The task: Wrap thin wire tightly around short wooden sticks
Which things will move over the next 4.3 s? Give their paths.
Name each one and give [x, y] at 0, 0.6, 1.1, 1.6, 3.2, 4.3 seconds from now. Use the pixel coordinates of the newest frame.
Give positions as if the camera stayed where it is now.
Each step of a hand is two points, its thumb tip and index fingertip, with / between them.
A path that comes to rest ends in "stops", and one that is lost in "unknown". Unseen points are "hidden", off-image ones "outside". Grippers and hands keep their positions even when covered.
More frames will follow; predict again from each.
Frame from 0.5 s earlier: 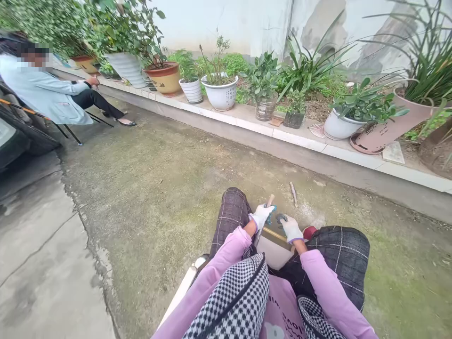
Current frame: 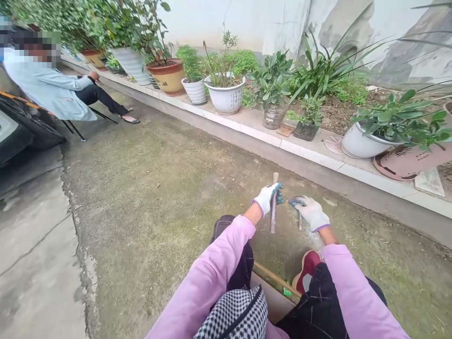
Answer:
longer wire-wrapped wooden stick: [274, 202] [279, 186] [290, 181] [289, 182] [302, 199] [280, 178]
left hand: [282, 183]/[282, 188] [284, 169]/[282, 173] [292, 173]/[292, 178] [291, 176]/[287, 176] [291, 206]/[294, 203] [286, 171]/[284, 173]
right hand: [292, 204]/[289, 206] [279, 195]/[280, 195] [284, 193]/[286, 194] [302, 185]/[300, 187] [312, 194]/[314, 196] [299, 190]/[299, 195]

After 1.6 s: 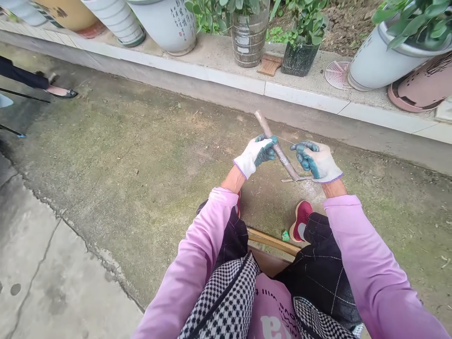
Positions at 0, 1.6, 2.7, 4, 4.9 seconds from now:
longer wire-wrapped wooden stick: [277, 147] [294, 164] [265, 144] [289, 143] [288, 138]
left hand: [279, 139]/[273, 139] [281, 176]/[285, 171] [272, 132]/[270, 135] [267, 131]/[269, 132] [272, 133]/[271, 129]
right hand: [293, 149]/[291, 151] [306, 154]/[308, 156] [290, 155]/[290, 160] [291, 155]/[289, 159] [281, 153]/[281, 160]

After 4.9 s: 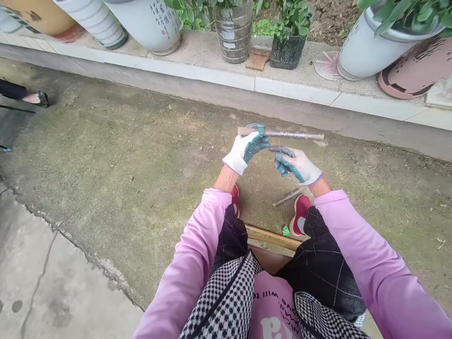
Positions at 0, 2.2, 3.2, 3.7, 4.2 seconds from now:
longer wire-wrapped wooden stick: [281, 134] hidden [274, 123] [257, 150] hidden
right hand: [274, 150]/[275, 156] [303, 152]/[299, 155] [293, 157]/[290, 160] [283, 167]/[278, 170] [302, 151]/[298, 153]

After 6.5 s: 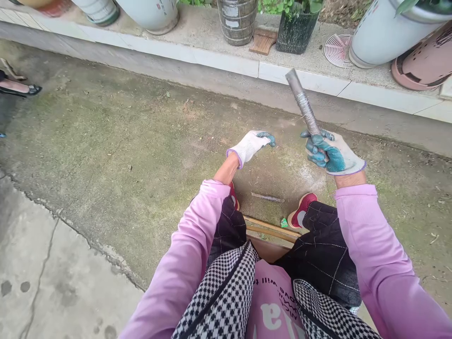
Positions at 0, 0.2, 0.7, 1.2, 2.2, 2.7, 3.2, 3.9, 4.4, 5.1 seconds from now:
longer wire-wrapped wooden stick: [307, 113] [276, 163] [297, 138] [298, 121] [290, 151] [310, 116] [284, 166] [293, 141] [290, 154] [285, 134]
left hand: [272, 140]/[273, 143] [268, 143]/[269, 145] [286, 154]/[285, 155] [286, 152]/[288, 155] [273, 152]/[274, 154] [282, 152]/[283, 154] [266, 146]/[268, 147] [276, 153]/[280, 154] [271, 152]/[273, 154] [278, 153]/[283, 145]
right hand: [306, 142]/[300, 140] [291, 178]/[287, 173] [305, 152]/[307, 153] [301, 147]/[300, 139] [304, 162]/[305, 162] [310, 147]/[306, 138] [299, 174]/[297, 172] [304, 163]/[296, 154] [303, 165]/[302, 164] [292, 153]/[292, 150]

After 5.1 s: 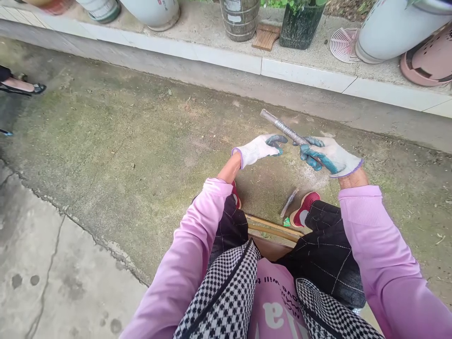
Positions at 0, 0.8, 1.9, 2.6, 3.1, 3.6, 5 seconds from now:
longer wire-wrapped wooden stick: [288, 132] [283, 134] [325, 110] [297, 151] [290, 143] [290, 164] [298, 144]
left hand: [281, 151]/[286, 144] [290, 138]/[284, 136] [290, 148]/[287, 152] [278, 158]/[280, 160] [281, 157]/[285, 158] [280, 161]/[280, 161] [284, 159]/[286, 159]
right hand: [295, 151]/[295, 149] [294, 147]/[291, 143] [313, 133]/[313, 135] [307, 161]/[310, 162] [294, 163]/[297, 158] [304, 172]/[308, 170] [306, 156]/[310, 157]

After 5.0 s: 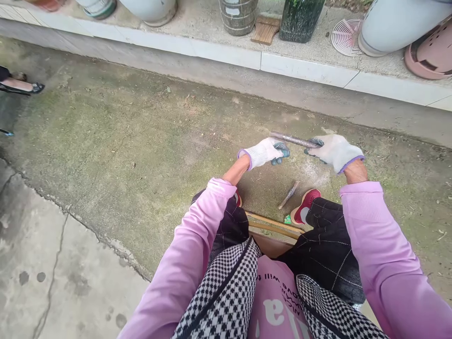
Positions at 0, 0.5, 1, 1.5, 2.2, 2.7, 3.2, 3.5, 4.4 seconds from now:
longer wire-wrapped wooden stick: [298, 141] [311, 116] [283, 169] [296, 136] [294, 136] [289, 138] [293, 139] [285, 159] [291, 130]
left hand: [284, 156]/[286, 156] [282, 154]/[288, 155] [272, 147]/[276, 149] [280, 159]/[288, 162] [281, 160]/[285, 161] [276, 160]/[282, 162] [277, 154]/[283, 157] [275, 154]/[282, 155] [287, 143]/[290, 146]
right hand: [306, 153]/[311, 154] [307, 147]/[308, 140] [298, 175]/[300, 173] [305, 147]/[309, 147] [299, 153]/[305, 152] [294, 155]/[300, 153] [299, 156]/[304, 155] [296, 172]/[296, 169] [294, 146]/[296, 144]

